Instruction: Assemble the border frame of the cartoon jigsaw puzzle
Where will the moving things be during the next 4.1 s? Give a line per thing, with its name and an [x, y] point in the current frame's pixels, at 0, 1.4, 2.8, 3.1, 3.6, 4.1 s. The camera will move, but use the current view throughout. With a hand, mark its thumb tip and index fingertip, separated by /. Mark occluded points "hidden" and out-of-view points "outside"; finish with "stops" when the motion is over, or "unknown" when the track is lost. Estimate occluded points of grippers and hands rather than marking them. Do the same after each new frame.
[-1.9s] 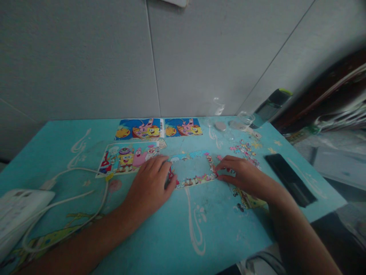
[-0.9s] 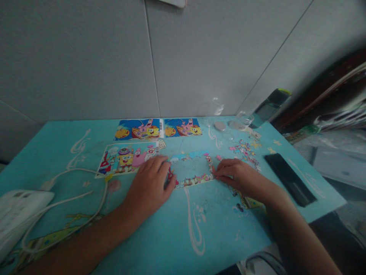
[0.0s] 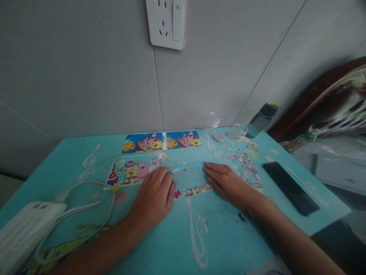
left hand: [172, 185]/[175, 179] [171, 190]/[174, 177] [163, 196]/[171, 180] [159, 193]/[167, 178] [170, 197]/[174, 180] [170, 198]/[173, 179]
right hand: [210, 180]/[201, 170] [216, 187]/[207, 171] [209, 197]/[202, 178] [221, 169]/[216, 165] [231, 161]/[232, 162] [231, 162]/[229, 162]

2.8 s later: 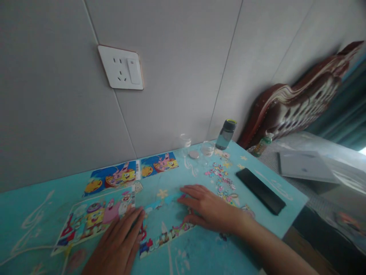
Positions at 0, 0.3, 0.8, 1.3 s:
right hand: [185, 223]/[179, 203] [196, 188]/[192, 184] [209, 175]/[211, 175] [209, 176]/[208, 176]

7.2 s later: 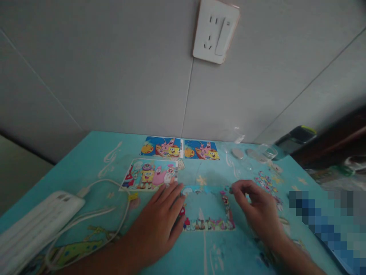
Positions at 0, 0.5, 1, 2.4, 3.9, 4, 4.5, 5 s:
small jigsaw piece: [230, 190] [196, 192] [190, 198] [188, 202] [215, 211] [225, 200] [272, 205] hidden
left hand: [182, 215]/[189, 198] [185, 215]/[189, 199] [183, 215]/[188, 199] [183, 214]/[186, 208] [182, 216]/[186, 205] [182, 217]/[185, 205] [176, 219]/[181, 205] [180, 217]/[184, 205]
right hand: [234, 189]/[233, 191] [200, 195]/[193, 193] [191, 205]/[189, 198] [193, 203]/[191, 205] [218, 209]/[218, 214] [230, 199]/[229, 203] [276, 204]/[273, 207] [256, 195]/[256, 196]

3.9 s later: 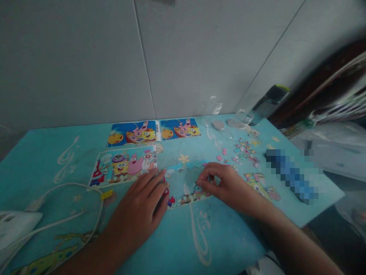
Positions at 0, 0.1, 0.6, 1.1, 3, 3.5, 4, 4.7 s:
small jigsaw piece: [197, 184] [206, 172] [250, 166] hidden hidden hidden hidden hidden
pink jigsaw piece: hidden hidden hidden hidden [197, 178] [216, 162] [215, 160] hidden
right hand: [200, 182]/[201, 186] [210, 170]/[210, 174] [253, 165]/[251, 168] [237, 161]/[237, 162] [208, 177]/[201, 175] [226, 162]/[220, 161] [243, 141]/[239, 137] [220, 163]/[214, 164]

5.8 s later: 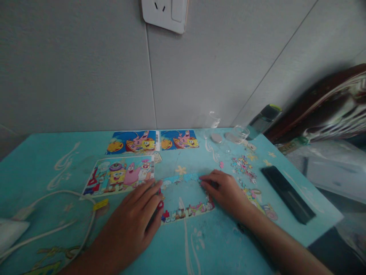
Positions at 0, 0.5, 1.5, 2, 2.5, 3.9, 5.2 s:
right hand: [204, 183]/[199, 181] [203, 186]/[200, 183] [217, 177]/[208, 175] [202, 225]/[191, 221] [207, 219]/[196, 216] [247, 186]/[245, 183] [240, 181]/[235, 175]

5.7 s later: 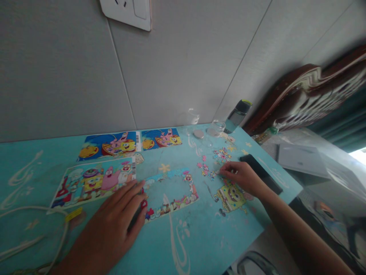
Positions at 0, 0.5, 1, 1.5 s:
multicolored jigsaw piece: [220, 172] [204, 176] [190, 182] [187, 184]
right hand: [222, 172]/[221, 174] [208, 176]/[198, 175] [190, 185]/[191, 182] [189, 188]/[187, 182]

